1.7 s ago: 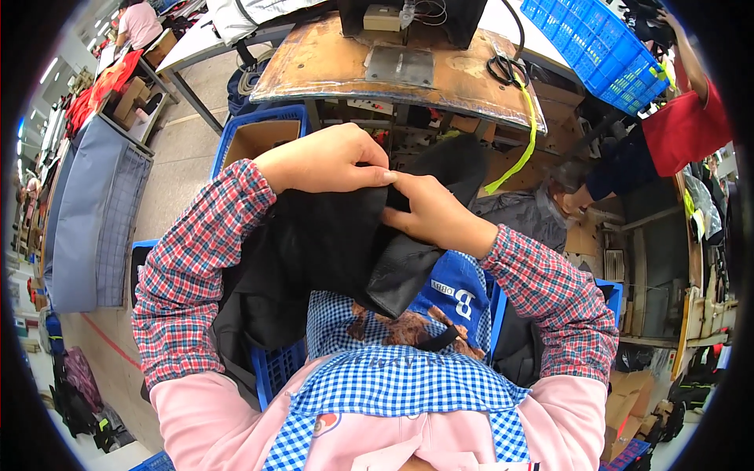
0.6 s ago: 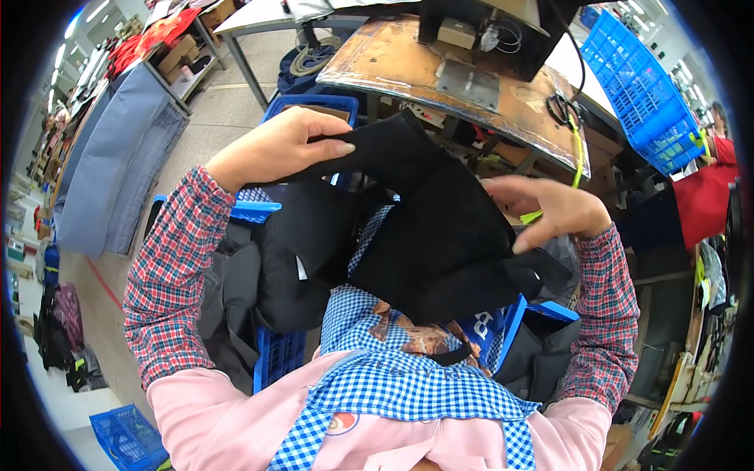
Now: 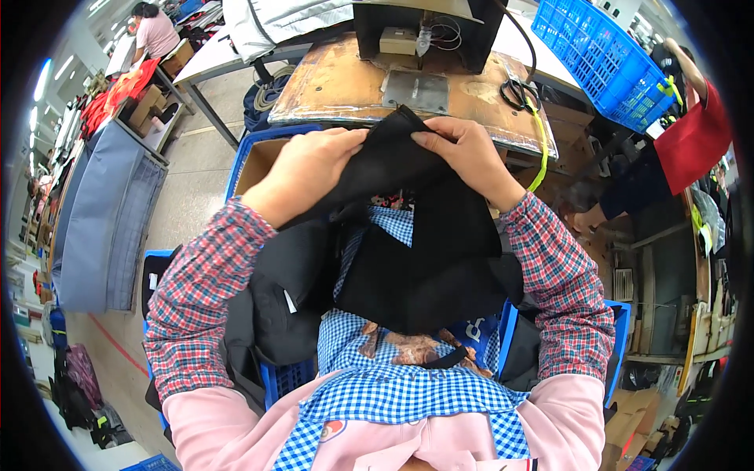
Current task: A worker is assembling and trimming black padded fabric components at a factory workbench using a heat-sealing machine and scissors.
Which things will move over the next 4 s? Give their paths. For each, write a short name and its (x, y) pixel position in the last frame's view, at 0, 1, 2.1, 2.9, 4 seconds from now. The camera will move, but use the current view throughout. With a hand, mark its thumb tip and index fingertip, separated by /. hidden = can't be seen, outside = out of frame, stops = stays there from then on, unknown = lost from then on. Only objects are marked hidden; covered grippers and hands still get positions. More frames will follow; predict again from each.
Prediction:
black padded fabric piece with white label: (418, 230) (416, 185) (392, 259) (354, 278) (427, 224)
left hand: (354, 151)/(361, 137) (376, 93)/(390, 65) (350, 233)/(359, 231) (321, 210)/(320, 205) (384, 105)/(385, 119)
right hand: (418, 139)/(419, 132) (423, 75)/(428, 78) (425, 234)/(417, 214) (433, 336)/(419, 326) (413, 150)/(423, 139)

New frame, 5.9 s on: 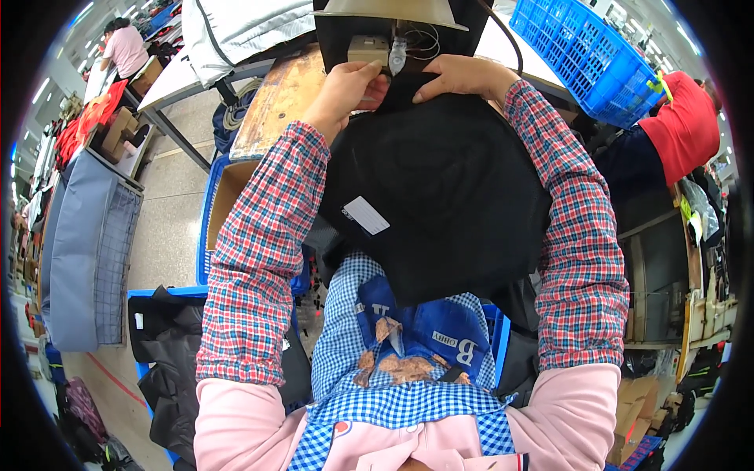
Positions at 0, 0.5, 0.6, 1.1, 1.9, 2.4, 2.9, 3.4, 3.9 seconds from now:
black padded fabric piece with white label: (436, 194) (434, 191) (435, 192) (431, 281) (497, 370) (453, 323) (442, 304) (462, 310) (464, 263)
black scissors with neon strap: (503, 108) (503, 108) (503, 108) (503, 108) (503, 108) (503, 108) (487, 90) (493, 92) (493, 92)
left hand: (380, 63)/(385, 76) (366, 54)/(373, 69) (332, 46)/(340, 61) (369, 229)/(380, 173) (422, 277)/(407, 275) (406, 280)/(385, 283) (401, 275)/(382, 278) (431, 261)/(408, 237) (397, 183)/(378, 164)
right hand: (416, 100)/(420, 96) (415, 102)/(423, 95) (426, 96)/(436, 83) (507, 350)/(512, 288) (677, 346)/(602, 336) (493, 133)/(491, 117) (478, 101)/(480, 97) (450, 242)/(433, 225) (431, 161)/(434, 165)

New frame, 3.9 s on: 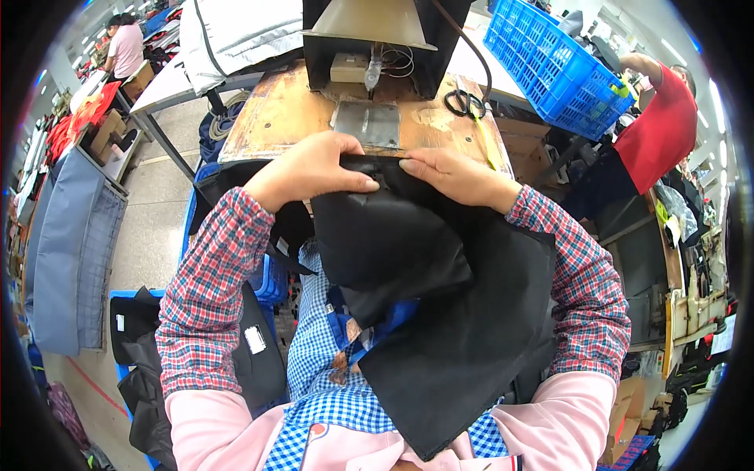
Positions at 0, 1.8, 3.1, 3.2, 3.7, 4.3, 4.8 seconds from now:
black padded fabric piece with white label: (436, 265) (438, 190) (459, 305) (457, 300) (414, 295) (395, 336) (291, 244)
left hand: (371, 187)/(354, 169) (371, 105)/(370, 99) (409, 243)/(408, 230) (413, 233)/(398, 233) (404, 235)/(373, 243) (410, 303)/(393, 275) (303, 172)/(320, 156)
right hand: (403, 166)/(407, 172) (397, 93)/(396, 98) (509, 176)/(517, 167) (515, 182)/(514, 172) (502, 288)/(484, 265) (453, 249)/(452, 239) (422, 155)/(444, 167)

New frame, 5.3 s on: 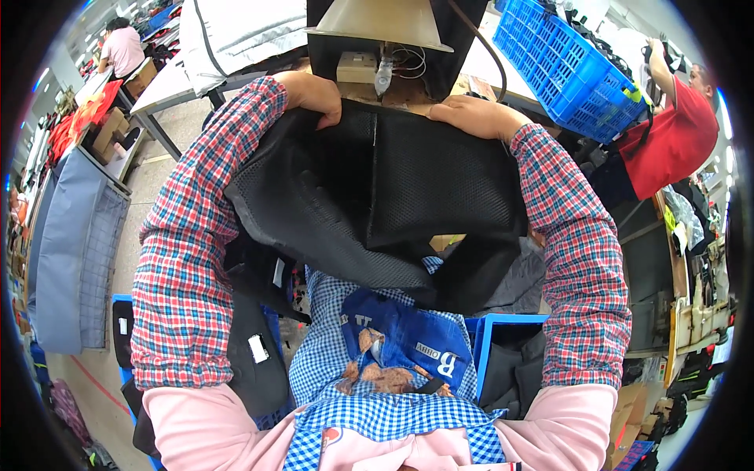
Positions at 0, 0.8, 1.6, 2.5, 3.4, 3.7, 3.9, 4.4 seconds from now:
black padded fabric piece with white label: (324, 194) (318, 191) (325, 178) (326, 229) (387, 343) (446, 321) (416, 334) (370, 288)
black padded mesh fabric panel: (445, 183) (458, 168) (456, 163) (585, 277) hidden hidden hidden hidden
left hand: (315, 129)/(325, 126) (324, 113)/(325, 114) (326, 110)/(327, 110) (328, 139)/(336, 124) (470, 316)/(456, 285) (357, 292)/(339, 260) (380, 333)/(359, 302) (334, 216)/(343, 204)
right hand: (437, 119)/(424, 116) (449, 103)/(434, 99) (449, 101)/(433, 95) (635, 226)/(628, 206) (454, 304)/(455, 261) (561, 268)/(570, 241) (495, 284)/(514, 226) (433, 223)/(455, 230)

